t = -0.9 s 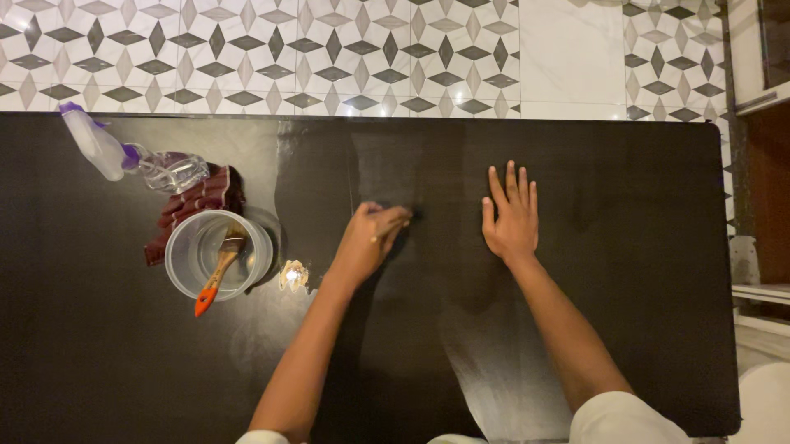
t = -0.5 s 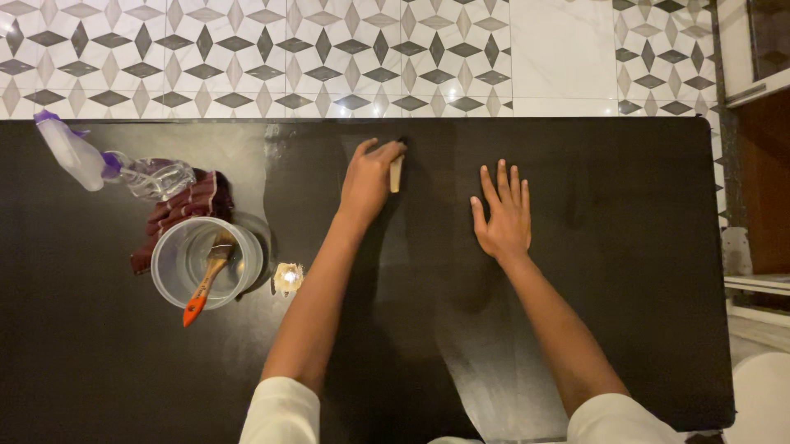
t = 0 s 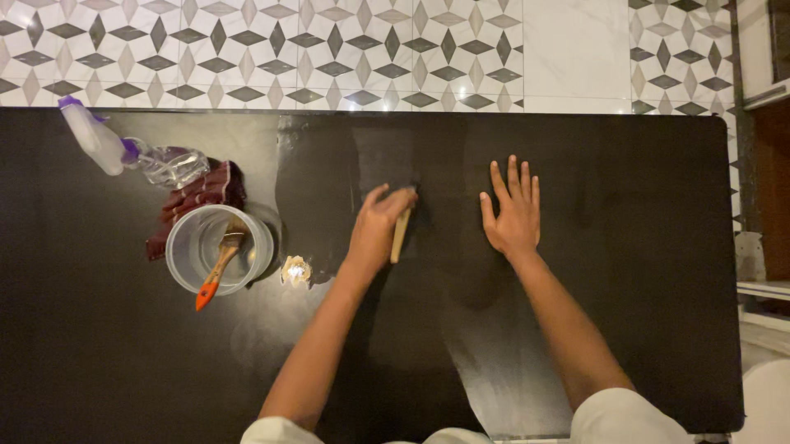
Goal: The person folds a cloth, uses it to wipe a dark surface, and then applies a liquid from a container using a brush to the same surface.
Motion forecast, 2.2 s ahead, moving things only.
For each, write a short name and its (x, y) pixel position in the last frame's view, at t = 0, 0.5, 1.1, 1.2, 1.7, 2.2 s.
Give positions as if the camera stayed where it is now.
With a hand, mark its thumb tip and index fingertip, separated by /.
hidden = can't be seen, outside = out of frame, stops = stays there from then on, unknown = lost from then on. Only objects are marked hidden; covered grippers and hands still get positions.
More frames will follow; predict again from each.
brush with plain wooden handle: (402, 226) (383, 263) (391, 153) (395, 153) (392, 263) (362, 267)
left hand: (399, 214)/(412, 196) (395, 270)/(399, 264) (395, 154)/(400, 141) (394, 151)/(401, 136) (393, 251)/(403, 230) (376, 266)/(378, 258)

